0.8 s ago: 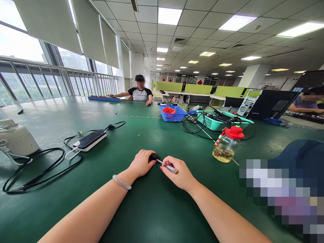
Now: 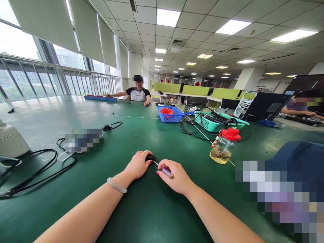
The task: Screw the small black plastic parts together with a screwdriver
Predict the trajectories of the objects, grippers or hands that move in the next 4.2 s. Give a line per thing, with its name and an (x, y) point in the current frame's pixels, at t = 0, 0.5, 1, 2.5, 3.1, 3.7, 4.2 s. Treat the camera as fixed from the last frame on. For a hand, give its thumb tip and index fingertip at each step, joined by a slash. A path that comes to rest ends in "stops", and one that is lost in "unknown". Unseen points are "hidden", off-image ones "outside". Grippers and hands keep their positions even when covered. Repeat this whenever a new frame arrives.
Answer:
clear-handled screwdriver: (164, 170) (164, 164) (156, 179) (160, 169) (170, 157) stops
right hand: (159, 172)/(159, 171) (161, 166)/(157, 163) (157, 181)/(152, 180) (159, 169)/(153, 169) (168, 156)/(166, 154) (169, 156)/(169, 158) (167, 157)/(167, 160)

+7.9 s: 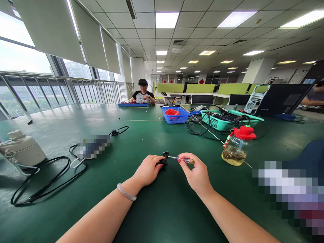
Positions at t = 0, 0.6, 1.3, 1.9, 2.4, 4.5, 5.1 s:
clear-handled screwdriver: (181, 159) (180, 159) (177, 158) (170, 167) (183, 163) (181, 169) (180, 169)
black plastic frame: (161, 162) (155, 162) (156, 164) (158, 167) (159, 170) (79, 174) (79, 178)
black plastic block: (164, 165) (161, 166) hidden hidden hidden (88, 177) (88, 178)
left hand: (161, 164)/(165, 158) (153, 161)/(157, 158) (167, 172)/(169, 162) (165, 171)/(164, 158) (164, 171)/(165, 168) (84, 171)/(83, 168) (88, 174)/(89, 172)
right hand: (180, 158)/(179, 158) (180, 159)/(178, 160) (179, 160)/(174, 159) (172, 169)/(165, 165) (187, 152)/(188, 148) (182, 157)/(181, 152) (182, 157)/(181, 153)

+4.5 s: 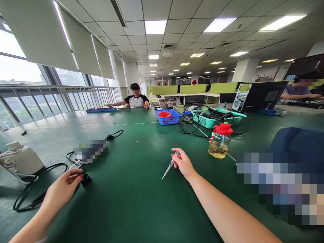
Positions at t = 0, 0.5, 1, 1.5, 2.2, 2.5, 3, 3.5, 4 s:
clear-handled screwdriver: (171, 165) (170, 165) (170, 166) (170, 166) (170, 166) (170, 166) (170, 164) (170, 159) (161, 165)
black plastic frame: (78, 178) (78, 181) (71, 184) (64, 188) (88, 179) (89, 182) (122, 171) (155, 166) (151, 166)
black plastic block: (86, 180) (86, 180) (85, 184) (85, 184) (89, 183) (92, 181) (125, 172) (157, 167) (156, 167)
left hand: (82, 174)/(81, 172) (87, 177)/(87, 176) unknown
right hand: (171, 154)/(171, 151) (171, 154)/(171, 151) (171, 155)/(170, 151) (171, 155)/(171, 151) (171, 155)/(170, 151) (171, 155)/(170, 151) (172, 153)/(173, 149) (171, 154)/(172, 147) (162, 167)/(156, 159)

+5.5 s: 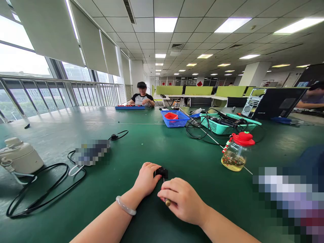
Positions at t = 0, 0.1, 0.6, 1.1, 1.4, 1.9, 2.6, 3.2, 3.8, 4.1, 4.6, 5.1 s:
clear-handled screwdriver: (166, 192) (160, 198) (160, 196) (163, 191) (164, 191) (163, 190) (166, 187) (175, 176) (179, 170) (178, 170) (177, 177) (178, 173)
left hand: (158, 175)/(162, 168) (158, 175)/(162, 168) (158, 175)/(162, 167) (158, 176)/(162, 168) (159, 176)/(162, 168) (158, 176)/(162, 168) (159, 175)/(161, 167) (159, 176)/(161, 168) (160, 176)/(162, 167) (161, 176)/(162, 167) (162, 178)/(164, 168) (164, 179)/(165, 169)
right hand: (163, 196)/(158, 197) (158, 207)/(153, 208) (154, 216)/(153, 215) (164, 208)/(153, 204) (164, 209)/(154, 204) (166, 209)/(165, 211) (168, 203)/(167, 207) (176, 178)/(170, 175) (181, 170)/(180, 165) (179, 170)/(179, 165) (179, 177)/(175, 173) (180, 175)/(177, 170)

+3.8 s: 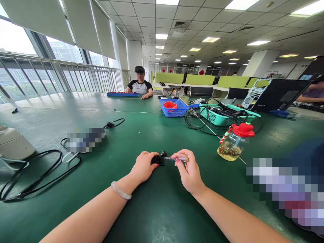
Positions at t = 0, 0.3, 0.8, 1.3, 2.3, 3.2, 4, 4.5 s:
clear-handled screwdriver: (177, 159) (175, 159) (174, 166) (176, 162) (176, 156) (179, 159) stops
black plastic frame: (156, 160) (156, 160) (158, 161) (159, 162) (154, 157) hidden hidden (54, 199)
black plastic block: (161, 162) (161, 162) (162, 162) (163, 164) (159, 160) (158, 162) (114, 172) (73, 182)
left hand: (157, 164)/(159, 155) (157, 164)/(159, 155) (159, 166)/(161, 156) (161, 167)/(162, 157) (154, 157)/(155, 154) (163, 168)/(164, 158) (120, 179)/(124, 175) unknown
right hand: (178, 159)/(177, 154) (176, 158)/(176, 154) (176, 166)/(173, 162) (177, 163)/(174, 159) (177, 158)/(172, 154) (180, 161)/(177, 155) (175, 157)/(173, 152) (176, 156)/(173, 151)

